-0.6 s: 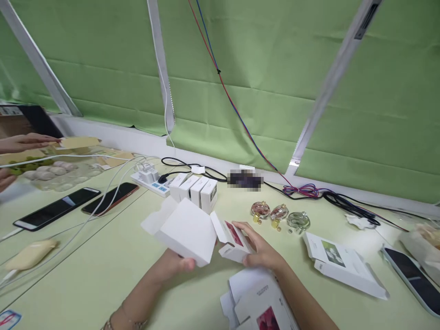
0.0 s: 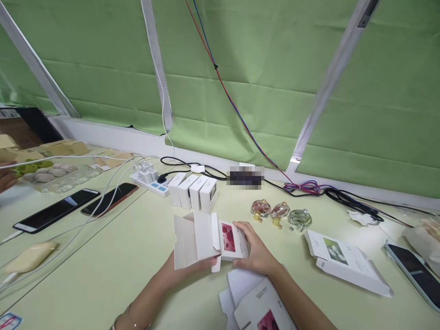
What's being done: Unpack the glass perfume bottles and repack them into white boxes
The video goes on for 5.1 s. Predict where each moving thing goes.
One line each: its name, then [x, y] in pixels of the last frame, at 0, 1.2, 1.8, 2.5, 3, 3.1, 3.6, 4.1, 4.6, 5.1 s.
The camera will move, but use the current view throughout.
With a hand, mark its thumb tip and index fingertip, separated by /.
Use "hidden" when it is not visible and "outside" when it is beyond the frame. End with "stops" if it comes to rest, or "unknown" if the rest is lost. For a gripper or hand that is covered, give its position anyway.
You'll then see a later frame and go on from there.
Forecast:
plain white carton: [197, 238] [220, 236] [219, 230] [194, 220] stops
pinkish glass perfume bottle: [261, 208] [261, 208] [261, 208] [259, 208] [249, 217] [238, 229] [239, 227] [239, 228] [236, 228] [234, 229]
small gold bottle cap: [257, 217] [257, 217] [257, 217] [257, 217] [257, 216] [257, 216] [257, 215] [254, 215] [242, 221] [241, 222]
left hand: [215, 256]/[214, 234] [218, 254]/[215, 240] [216, 234]/[197, 213] [200, 230]/[173, 201] [224, 261]/[225, 236] [231, 260]/[226, 229] [236, 235]/[240, 227] stops
right hand: [234, 265]/[233, 225] [233, 261]/[225, 231] [239, 240]/[230, 227] [263, 209]/[262, 200] [256, 218]/[253, 210] [246, 232]/[241, 223] [262, 224]/[255, 217] [256, 218]/[252, 217] [244, 223]/[241, 222] [244, 223]/[241, 226]

